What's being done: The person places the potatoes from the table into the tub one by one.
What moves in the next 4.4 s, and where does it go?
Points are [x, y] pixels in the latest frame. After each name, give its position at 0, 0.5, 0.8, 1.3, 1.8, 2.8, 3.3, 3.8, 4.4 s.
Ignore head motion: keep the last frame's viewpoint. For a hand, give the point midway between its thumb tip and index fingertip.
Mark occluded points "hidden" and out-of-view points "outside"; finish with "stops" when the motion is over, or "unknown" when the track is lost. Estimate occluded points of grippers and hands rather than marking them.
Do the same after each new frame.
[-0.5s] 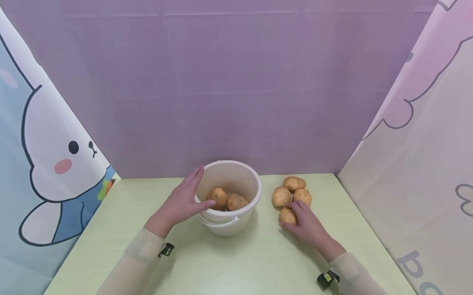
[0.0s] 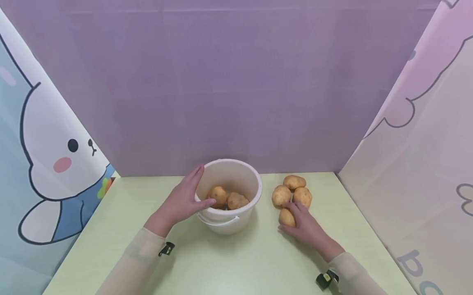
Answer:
yellow-brown potato: [289, 218] [288, 217] [289, 217] [289, 215] [287, 209] [288, 192] [286, 185] [284, 180] [280, 176]
right hand: [280, 217] [278, 216] [278, 216] [279, 213] [278, 207] [278, 191] [275, 184] [274, 180] [269, 176]

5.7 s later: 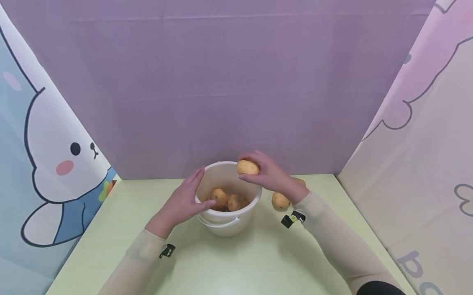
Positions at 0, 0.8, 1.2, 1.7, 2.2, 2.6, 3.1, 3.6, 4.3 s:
yellow-brown potato: [248, 168] [237, 169] [235, 170] [229, 183] [234, 186] stops
right hand: [237, 170] [227, 171] [224, 172] [224, 173] [235, 171] [258, 173] [281, 179] [291, 186] [298, 189]

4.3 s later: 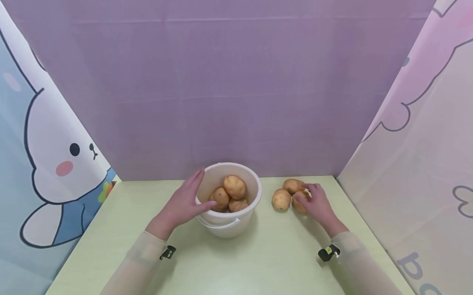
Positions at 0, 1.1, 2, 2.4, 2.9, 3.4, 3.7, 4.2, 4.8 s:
yellow-brown potato: [301, 202] [300, 200] [302, 198] [300, 194] [296, 191] [293, 188] [289, 187] [284, 182] [277, 177]
right hand: [298, 190] [296, 194] [297, 194] [295, 191] [290, 188] [286, 187] [283, 185] [277, 182] [269, 176]

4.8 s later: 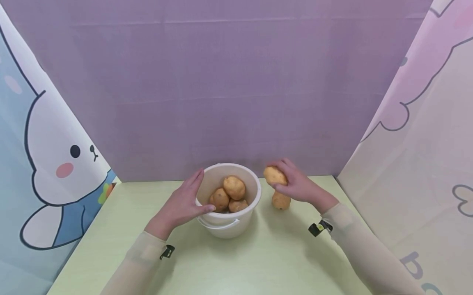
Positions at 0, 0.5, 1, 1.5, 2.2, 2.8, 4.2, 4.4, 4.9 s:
yellow-brown potato: [276, 177] [265, 173] [252, 175] [239, 179] [226, 187] [221, 190] [215, 202] stops
right hand: [268, 176] [258, 175] [244, 176] [231, 180] [217, 187] [212, 190] [255, 178] [263, 180] [273, 186]

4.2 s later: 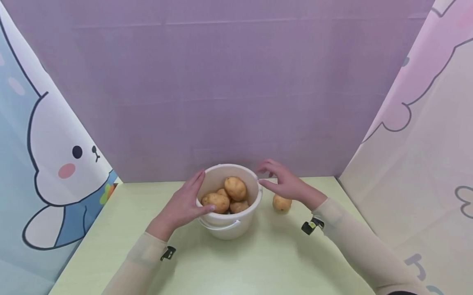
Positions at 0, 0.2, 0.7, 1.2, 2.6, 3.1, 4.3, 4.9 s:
right hand: [256, 179] [264, 181] [274, 186] [275, 193] [272, 199] [272, 202] [270, 203] [270, 198]

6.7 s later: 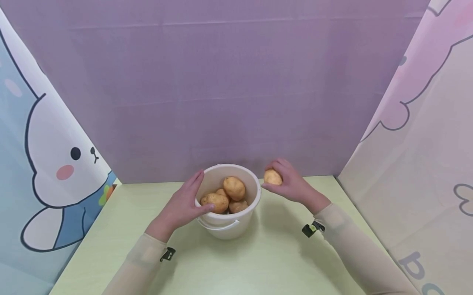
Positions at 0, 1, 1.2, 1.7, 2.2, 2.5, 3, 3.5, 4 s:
yellow-brown potato: [273, 178] [254, 177] [250, 180] [243, 183] [238, 186] [237, 187] [237, 209] stops
right hand: [262, 180] [243, 180] [239, 183] [232, 186] [227, 189] [226, 191] [226, 191] [237, 183] [264, 176]

